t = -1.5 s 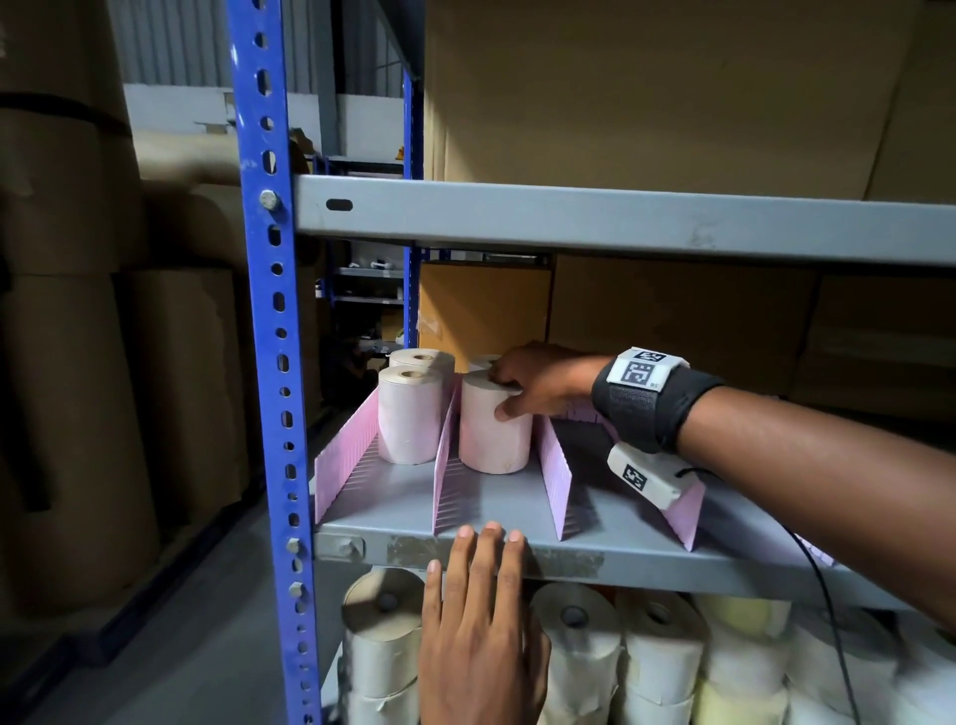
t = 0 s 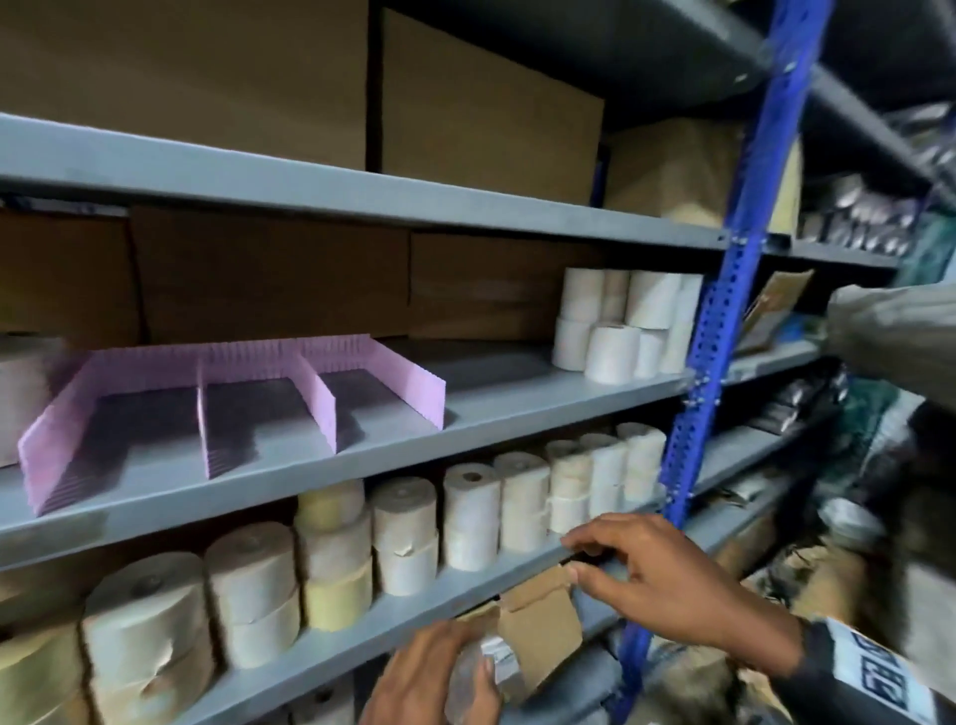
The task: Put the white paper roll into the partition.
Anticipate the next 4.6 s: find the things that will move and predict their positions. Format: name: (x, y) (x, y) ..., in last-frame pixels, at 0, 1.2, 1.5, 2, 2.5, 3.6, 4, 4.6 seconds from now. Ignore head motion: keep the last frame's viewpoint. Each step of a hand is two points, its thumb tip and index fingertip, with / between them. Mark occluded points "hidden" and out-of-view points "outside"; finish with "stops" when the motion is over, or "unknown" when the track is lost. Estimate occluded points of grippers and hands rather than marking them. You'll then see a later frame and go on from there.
white paper roll: (611, 354) (613, 348) (607, 353) (614, 348) (654, 385) (218, 662) (34, 536) (92, 445)
left hand: (513, 666)/(479, 603) (615, 367)/(591, 347) (608, 369)/(582, 350) (638, 378)/(591, 349) (677, 433)/(625, 375) (307, 699)/(144, 600) (172, 687)/(102, 579) (201, 579)/(145, 528)
right hand: (562, 573)/(555, 547) (617, 333)/(619, 319) (602, 343)/(605, 332) (616, 352)/(606, 334) (671, 391)/(640, 371) (234, 683)/(179, 605) outside/(27, 500) (53, 433)/(99, 421)

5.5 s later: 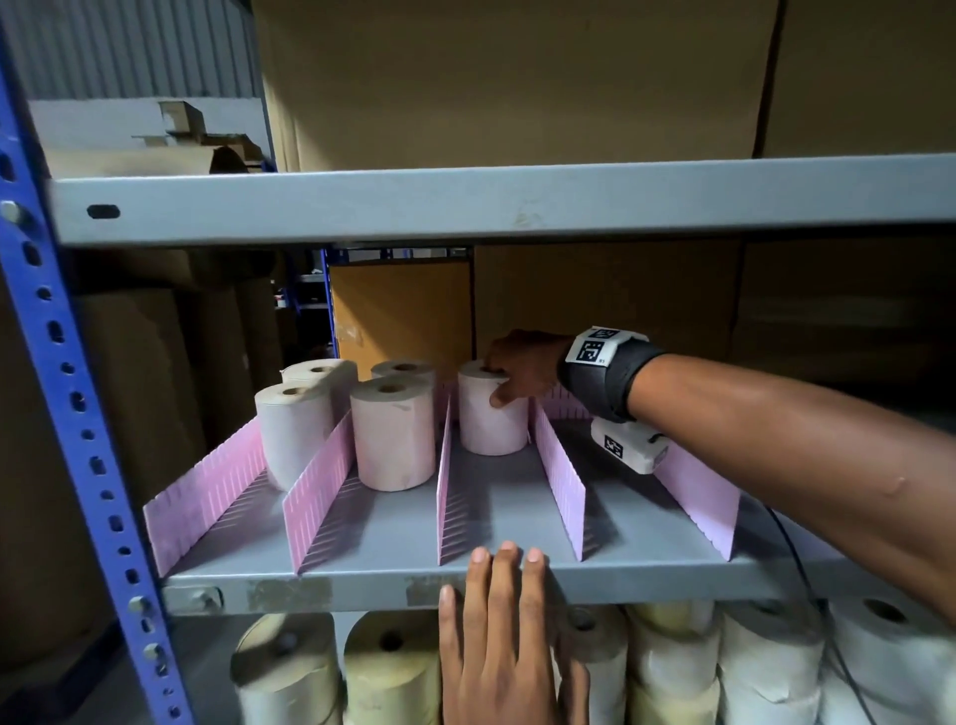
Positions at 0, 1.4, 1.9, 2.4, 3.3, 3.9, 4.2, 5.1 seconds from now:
white paper roll: (491, 408) (491, 387) stops
left hand: (562, 656)/(530, 573) (589, 701)/(543, 595) outside outside outside outside outside outside
right hand: (490, 400)/(503, 378) (728, 600)/(699, 535) outside outside outside outside outside unknown

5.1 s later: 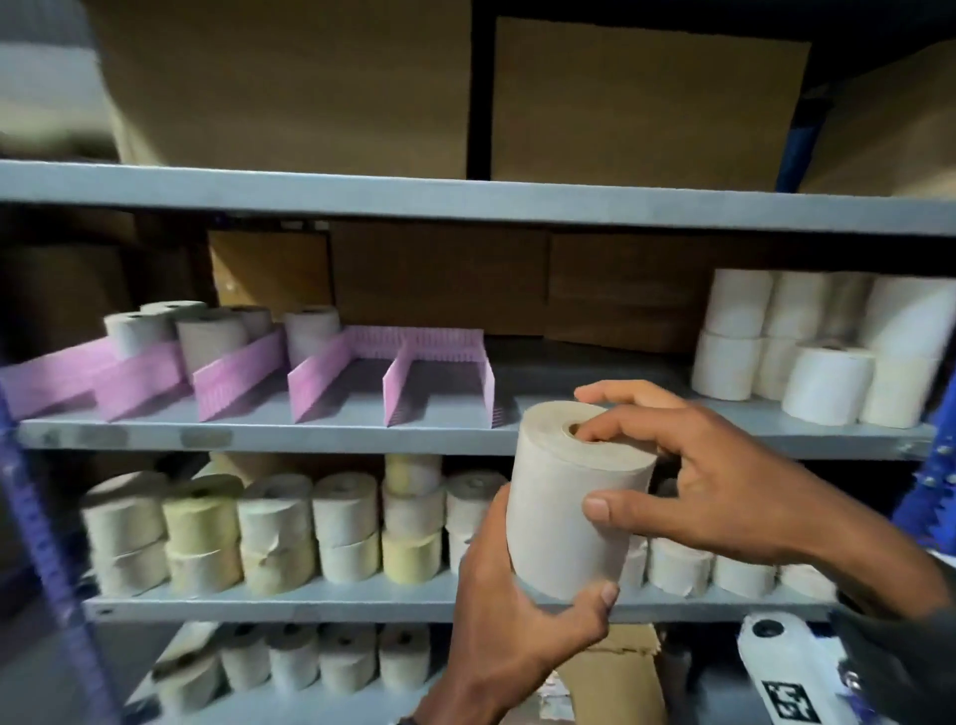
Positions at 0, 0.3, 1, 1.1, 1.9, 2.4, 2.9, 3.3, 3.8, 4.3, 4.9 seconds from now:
white paper roll: (577, 499) (336, 521) (163, 452) (179, 428) (252, 375) (285, 357) (282, 350) (288, 352) stops
left hand: (615, 586)/(548, 473) (368, 605)/(323, 493) (173, 526)/(128, 451) (177, 498)/(137, 436) (274, 469)/(262, 426) (290, 487)/(274, 433) (289, 492)/(275, 436) (281, 500)/(274, 436) (204, 506)/(221, 445) (375, 667)/(419, 617) (837, 620)/(852, 575)
right hand: (600, 519)/(569, 445) (290, 535)/(312, 461) (101, 463)/(137, 407) (130, 434)/(162, 389) (228, 364)/(258, 359) (271, 347)/(291, 329) (283, 342)/(291, 331) (282, 344)/(295, 334) (240, 378)/(267, 349) (515, 541)/(540, 511) (871, 475)/(874, 450)

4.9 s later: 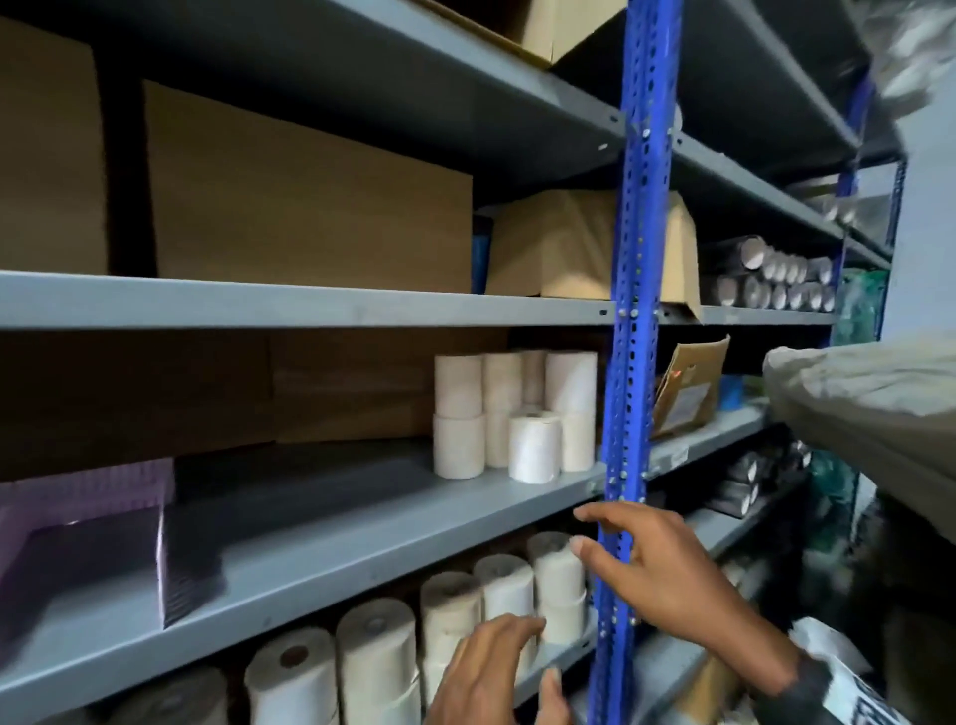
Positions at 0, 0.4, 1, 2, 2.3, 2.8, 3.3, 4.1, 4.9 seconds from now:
white paper roll with wrinkled side: (533, 447) (533, 447) (527, 446) (503, 484) (428, 610) outside outside outside outside
left hand: outside/(580, 676) (547, 539)/(538, 507) (536, 464)/(513, 447) (536, 539)/(491, 480) (473, 679)/(436, 589) outside outside outside outside
right hand: (572, 550)/(570, 521) (550, 452)/(554, 434) (525, 436)/(530, 418) (499, 473)/(490, 442) (437, 616)/(408, 554) outside outside outside outside

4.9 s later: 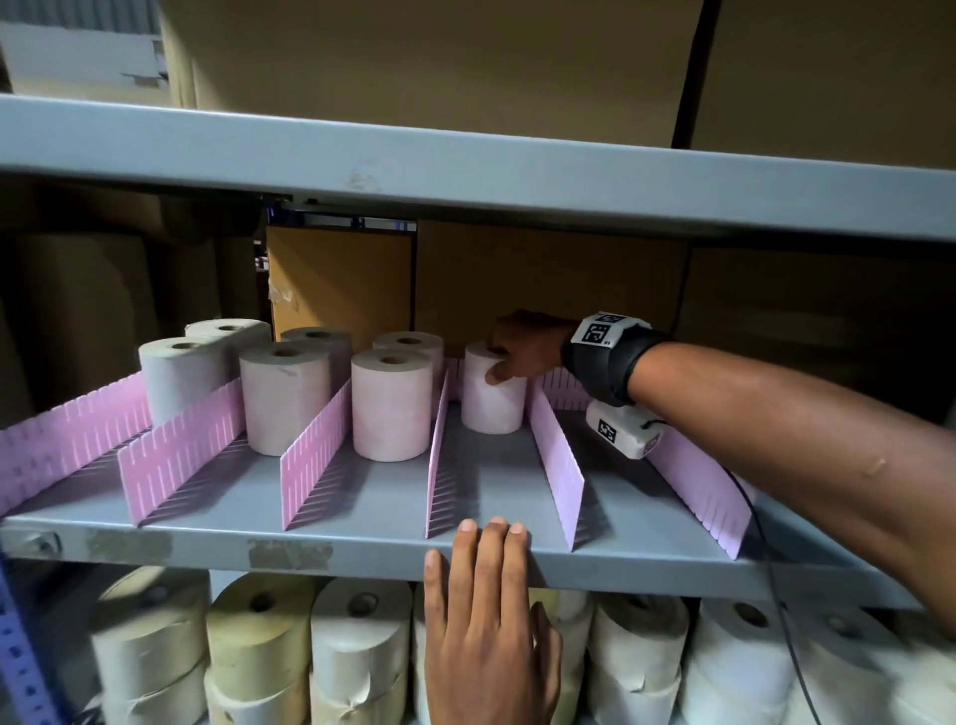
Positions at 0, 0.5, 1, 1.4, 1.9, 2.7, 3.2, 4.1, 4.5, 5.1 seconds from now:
left hand: (525, 623)/(506, 542) (519, 624)/(504, 538) (553, 675)/(520, 557) (655, 709)/(616, 630) outside outside outside outside outside outside
right hand: (486, 375)/(511, 358) (482, 372)/(503, 350) (494, 387)/(490, 347) (730, 584)/(693, 496) outside outside outside outside outside outside/(569, 722)

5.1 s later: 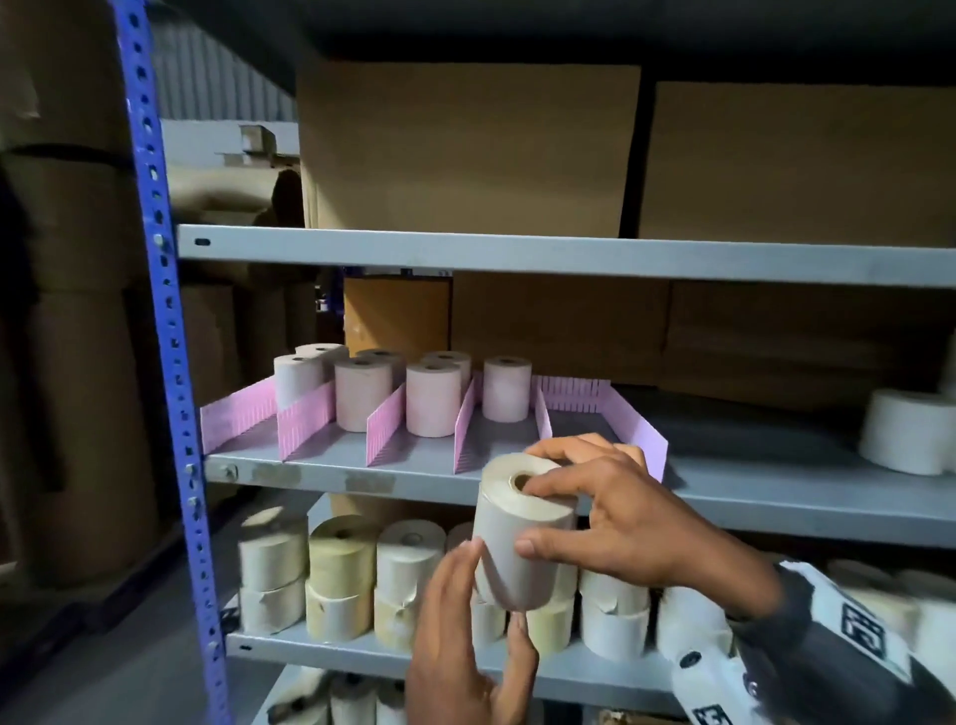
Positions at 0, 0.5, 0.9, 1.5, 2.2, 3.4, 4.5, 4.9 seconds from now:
white paper roll: (520, 531) (499, 461) (498, 428) (504, 405) (498, 404) hidden hidden hidden
white paper roll: (907, 432) (907, 432) (907, 432) (907, 432) (907, 432) (907, 432) (902, 427) (945, 425)
left hand: (530, 629)/(495, 547) (552, 606)/(512, 526) (545, 563)/(519, 491) (532, 567)/(525, 501) (501, 572)/(492, 491) (928, 518)/(905, 467) (917, 452)/(902, 438) (940, 465)/(942, 430)
right hand: (524, 551)/(508, 495) (491, 457)/(494, 433) (488, 415)/(502, 410) (505, 396)/(512, 377) (490, 407)/(498, 376) outside (898, 427)/(901, 393) (949, 433)/(947, 398)

